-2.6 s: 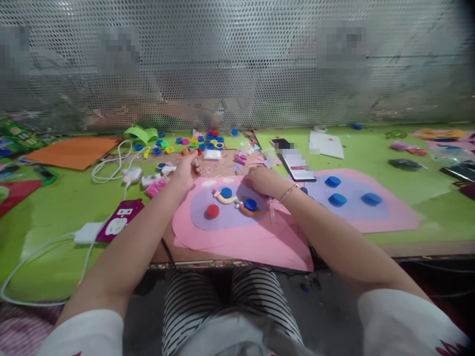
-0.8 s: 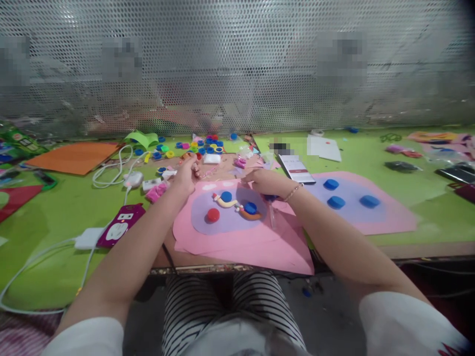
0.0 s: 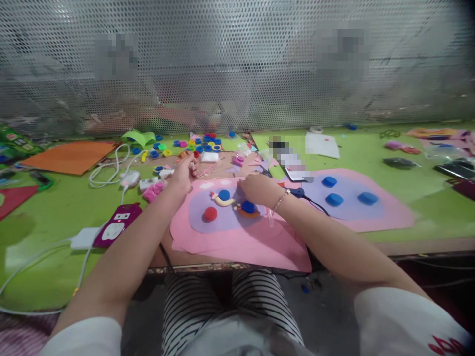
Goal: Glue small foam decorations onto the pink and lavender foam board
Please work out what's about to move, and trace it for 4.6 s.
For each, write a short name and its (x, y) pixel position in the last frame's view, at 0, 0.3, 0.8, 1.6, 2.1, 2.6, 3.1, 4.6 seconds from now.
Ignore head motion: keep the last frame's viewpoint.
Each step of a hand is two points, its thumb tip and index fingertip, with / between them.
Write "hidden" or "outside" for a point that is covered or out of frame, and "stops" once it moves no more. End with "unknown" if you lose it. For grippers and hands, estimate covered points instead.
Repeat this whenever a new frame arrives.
right hand: (248, 189)/(245, 189) (253, 187)/(250, 189) (253, 186)/(238, 174) (252, 186)/(237, 175) (250, 182)/(238, 175) (249, 186)/(237, 177) (249, 188)/(239, 180) (244, 187)/(237, 187)

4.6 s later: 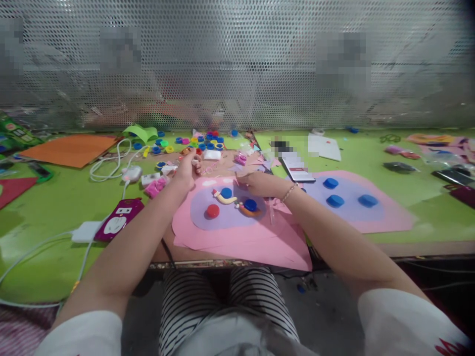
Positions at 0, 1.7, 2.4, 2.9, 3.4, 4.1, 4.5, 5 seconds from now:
left hand: (196, 146)/(197, 160) (196, 146)/(197, 159) (196, 147)/(197, 160) (195, 146)/(196, 160) (196, 146)/(195, 159) (195, 145)/(195, 159) (198, 154)/(196, 159) (205, 158)/(203, 157)

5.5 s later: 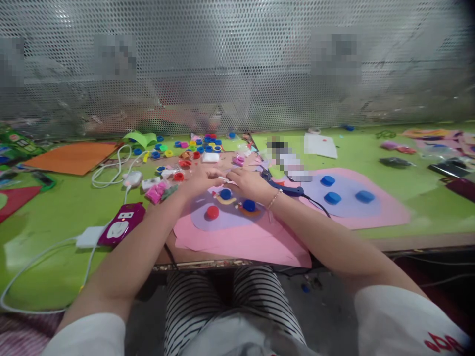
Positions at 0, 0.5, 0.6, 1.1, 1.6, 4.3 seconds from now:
small pale pink clay piece: (223, 179) (221, 179) (221, 180) (237, 178) (241, 180) (243, 182)
left hand: (224, 182)/(227, 180) (223, 184)/(225, 182) (223, 184)/(225, 183) (217, 174)/(216, 174) stops
right hand: (224, 185)/(227, 181) (227, 183)/(221, 179) (227, 183)/(222, 181) (239, 175)/(241, 180) (244, 179)/(248, 183) (250, 182)/(249, 186)

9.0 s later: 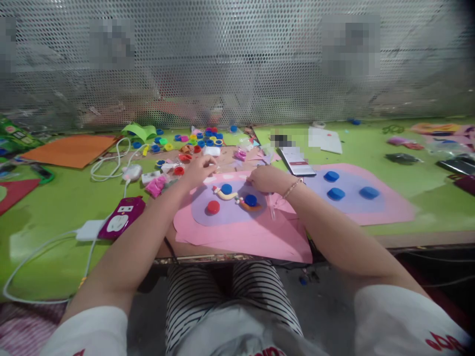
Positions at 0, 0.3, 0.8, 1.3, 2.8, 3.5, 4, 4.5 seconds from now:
small pale pink clay piece: (249, 181) (246, 174) (242, 175) (241, 175) (223, 172) (242, 171) stops
left hand: (216, 168)/(215, 168) (215, 168)/(214, 168) (216, 168)/(214, 169) (213, 166)/(213, 166) (224, 173)/(223, 168) (215, 160)/(210, 158) stops
right hand: (255, 182)/(253, 184) (249, 177)/(252, 178) (245, 180)/(245, 183) (244, 178)/(247, 182) (231, 172)/(229, 175) (244, 169)/(241, 173) (240, 174)/(237, 173) (249, 174)/(238, 170)

